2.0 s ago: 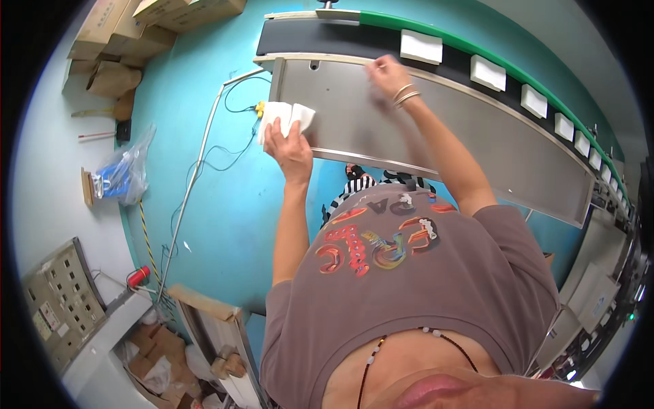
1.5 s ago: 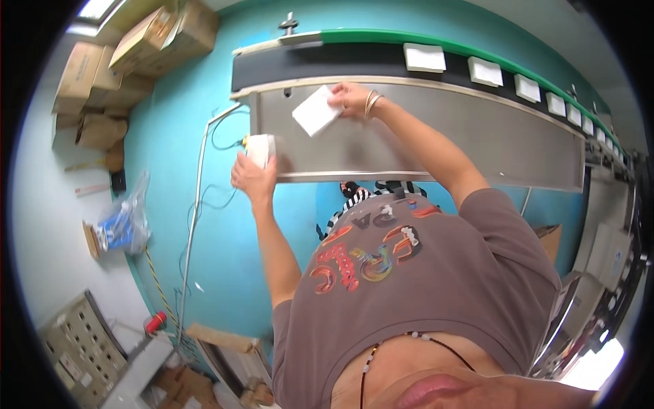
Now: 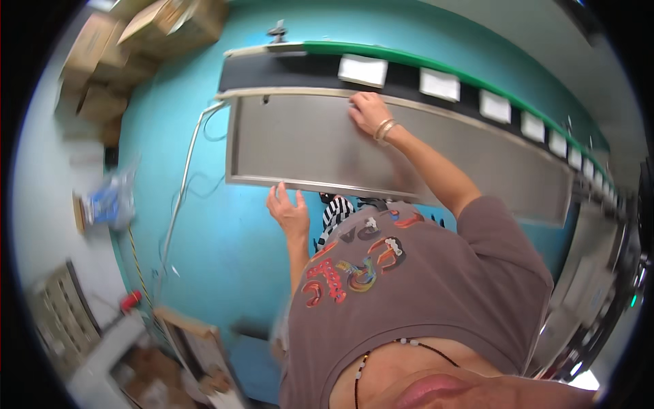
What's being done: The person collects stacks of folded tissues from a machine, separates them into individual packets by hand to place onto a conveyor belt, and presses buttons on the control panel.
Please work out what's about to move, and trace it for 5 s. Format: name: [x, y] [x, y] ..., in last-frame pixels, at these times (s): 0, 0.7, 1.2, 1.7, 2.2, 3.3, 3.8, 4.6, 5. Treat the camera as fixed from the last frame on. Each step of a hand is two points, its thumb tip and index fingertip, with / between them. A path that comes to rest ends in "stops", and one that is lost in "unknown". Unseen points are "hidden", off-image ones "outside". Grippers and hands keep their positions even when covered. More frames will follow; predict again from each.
brown cylindrical weight: hidden [223, 368] [223, 368] [223, 368] [223, 368] [213, 370] [195, 346] stops
long row of folded tissues: hidden [234, 392] [234, 392] [234, 392] [234, 392] [234, 392] [232, 385] [239, 382] [244, 378]
left hand: [299, 193]/[283, 182] [285, 272]/[278, 273] [240, 343]/[243, 344] [242, 348]/[252, 354] [245, 346]/[254, 355] [221, 362]/[236, 377] [232, 374]/[234, 365] [232, 364]/[237, 360] [236, 372]/[243, 363]
right hand: [353, 109]/[357, 101] [254, 176]/[248, 165] [222, 234]/[215, 231] [168, 198]/[164, 195] [163, 251]/[164, 252] [229, 366]/[232, 370] [211, 359]/[219, 369] [244, 398]/[248, 399] [252, 398]/[254, 397]

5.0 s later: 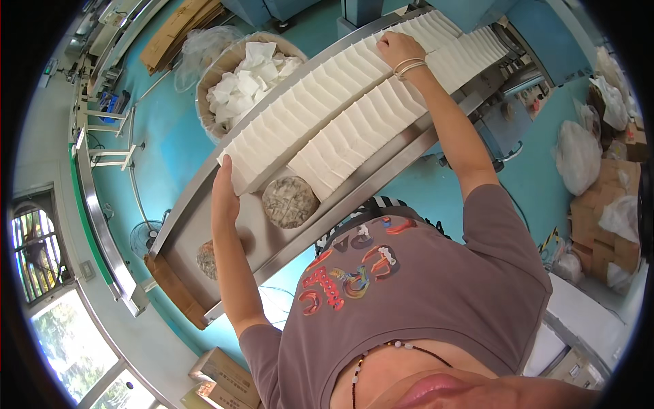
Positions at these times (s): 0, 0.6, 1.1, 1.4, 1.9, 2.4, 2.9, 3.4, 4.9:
long row of folded tissues: [301, 110] [299, 113] [278, 129] [212, 197] [195, 221] [190, 221] [140, 246] [121, 289] [106, 258]
left hand: [225, 157]/[238, 155] [217, 176]/[236, 167] [222, 175]/[230, 170] [180, 230]/[186, 225] [176, 248]/[175, 237] [171, 253]/[166, 244] [131, 284]/[127, 276] [127, 306]/[125, 302] [98, 229]/[100, 244]
right hand: [381, 43]/[383, 43] [377, 48]/[381, 46] [339, 78]/[365, 65] [252, 145]/[278, 127] [223, 193]/[245, 158] [225, 180]/[233, 161] [151, 221]/[155, 186] [118, 263]/[119, 241] [106, 232]/[114, 226]

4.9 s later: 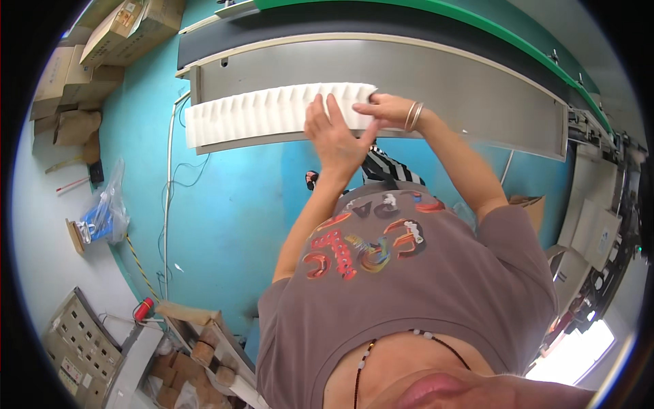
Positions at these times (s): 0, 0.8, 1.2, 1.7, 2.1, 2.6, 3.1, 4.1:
long row of folded tissues: [278, 112] [288, 109] [288, 108] [275, 111] [279, 113] [270, 109] [270, 113] [255, 115]
white tissue packet: hidden [476, 33] [481, 18] [542, 32] stops
white tissue packet: hidden hidden hidden [419, 62] [455, 19] [578, 65] stops
white tissue packet: hidden hidden hidden hidden hidden [407, 77] [443, 12] [552, 50]
left hand: [369, 118]/[333, 97] [364, 118]/[342, 100] [355, 119]/[343, 103] [354, 121]/[352, 106] [342, 123]/[323, 109] [348, 122]/[342, 105] [333, 123]/[319, 110] [326, 123]/[318, 108]
right hand: [356, 107]/[362, 108] [395, 60]/[388, 58] [443, 26]/[464, 18] [375, 92]/[360, 67] [415, 32]/[414, 35] [360, 105]/[346, 81] [426, 16]/[449, 16] [354, 97]/[338, 66]

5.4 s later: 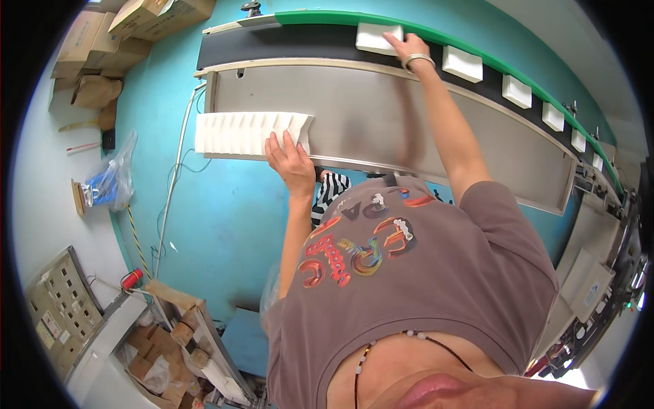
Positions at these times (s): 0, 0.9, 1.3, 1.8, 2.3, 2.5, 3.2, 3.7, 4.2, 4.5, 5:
long row of folded tissues: [252, 134] [245, 132] [237, 130] [227, 126] [227, 126] [225, 123] [220, 121] [215, 120] [210, 118] [211, 117] [206, 113]
white tissue packet: [379, 39] [459, 62] stops
white tissue packet: hidden hidden [285, 88] [341, 37] stops
white tissue packet: hidden hidden hidden [275, 119] [316, 34] [393, 46] stops
white tissue packet: hidden hidden hidden hidden hidden [236, 113] [286, 36] [315, 38] stops
white tissue packet: hidden hidden hidden hidden hidden hidden hidden [238, 71] [261, 42] stops
white tissue packet: hidden hidden hidden hidden hidden hidden hidden hidden [228, 109] [236, 83] [318, 35]
left hand: [299, 146]/[287, 132] [288, 146]/[278, 132] [284, 139]/[259, 128] [276, 140]/[270, 127] [258, 137]/[246, 124] [256, 136]/[250, 123] [245, 132]/[236, 120] [235, 129]/[223, 119] [236, 127]/[231, 116] [226, 125]/[214, 115] [226, 123]/[222, 112]
right hand: [385, 40]/[405, 42] [358, 58]/[369, 41] [311, 83]/[316, 81] [299, 115]/[287, 94] [323, 36]/[347, 33] [302, 77]/[306, 53] [311, 42]/[331, 30] [268, 67]/[274, 65] [257, 108]/[248, 93] [252, 76]/[255, 75] [243, 101]/[235, 89]

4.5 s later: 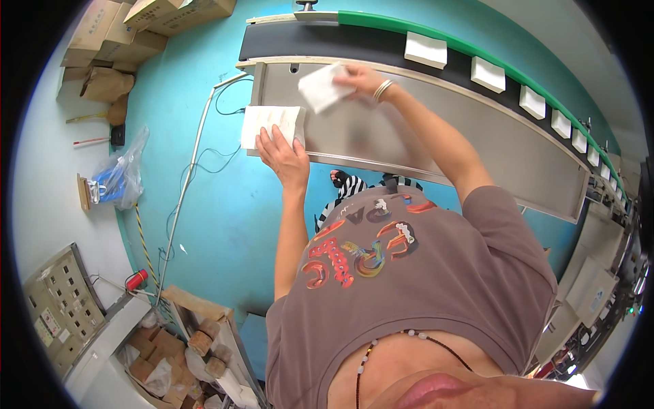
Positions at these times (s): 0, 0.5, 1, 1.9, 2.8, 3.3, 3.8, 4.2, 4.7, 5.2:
long row of folded tissues: [273, 127] [262, 120] [262, 117] [278, 107] hidden hidden hidden hidden hidden hidden
white tissue packet: [325, 87] [440, 51] [440, 51] [440, 51] [440, 51] [440, 51] [440, 51] hidden hidden hidden
white tissue packet: hidden [295, 117] [334, 34] [415, 44] [415, 44] [415, 44] [415, 44] hidden hidden hidden
white tissue packet: hidden hidden hidden [318, 33] [352, 33] [352, 33] [352, 33] [352, 33] hidden hidden
white tissue packet: hidden hidden hidden hidden [308, 77] [375, 42] [375, 42] [375, 42] hidden hidden
white tissue packet: hidden hidden hidden hidden [276, 98] [295, 98] [312, 45] [344, 32] hidden hidden
left hand: [294, 141]/[278, 126] [291, 137]/[287, 122] [275, 128]/[264, 115] [280, 120]/[270, 104] [275, 113]/[276, 101] [287, 108]/[283, 93] [283, 105]/[273, 97] [282, 123]/[277, 120] [266, 206]/[262, 207] [258, 248]/[260, 249]
right hand: [334, 79]/[333, 77] [317, 111]/[308, 92] [345, 34]/[358, 36] [333, 31]/[340, 35] [311, 71]/[314, 70] [319, 87]/[313, 65] [317, 43]/[322, 46] [331, 38]/[343, 28] [225, 192]/[219, 191] [200, 241]/[197, 241]

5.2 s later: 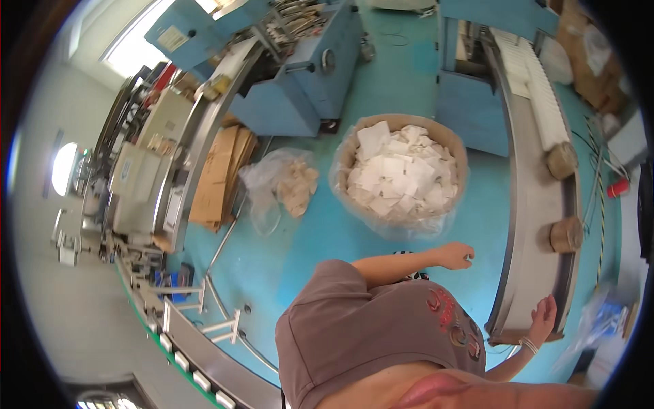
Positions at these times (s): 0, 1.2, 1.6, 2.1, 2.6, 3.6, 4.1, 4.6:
brown cylindrical weight: [565, 235] [543, 199] [537, 136] [529, 120] [523, 107] [516, 90] [515, 90] [509, 89]
left hand: [468, 266]/[469, 258] [487, 150]/[486, 146] [506, 98]/[500, 82] [510, 90]/[511, 86] [509, 93]/[514, 87] [501, 83]/[495, 65] [503, 85]/[496, 69] [496, 75]/[492, 58]
right hand: [543, 303]/[549, 297] [543, 203]/[565, 205] [524, 154]/[543, 138] [515, 132]/[533, 119] [512, 116]/[529, 103] [510, 95]/[527, 86] [515, 94]/[526, 86] [529, 121]/[544, 112]

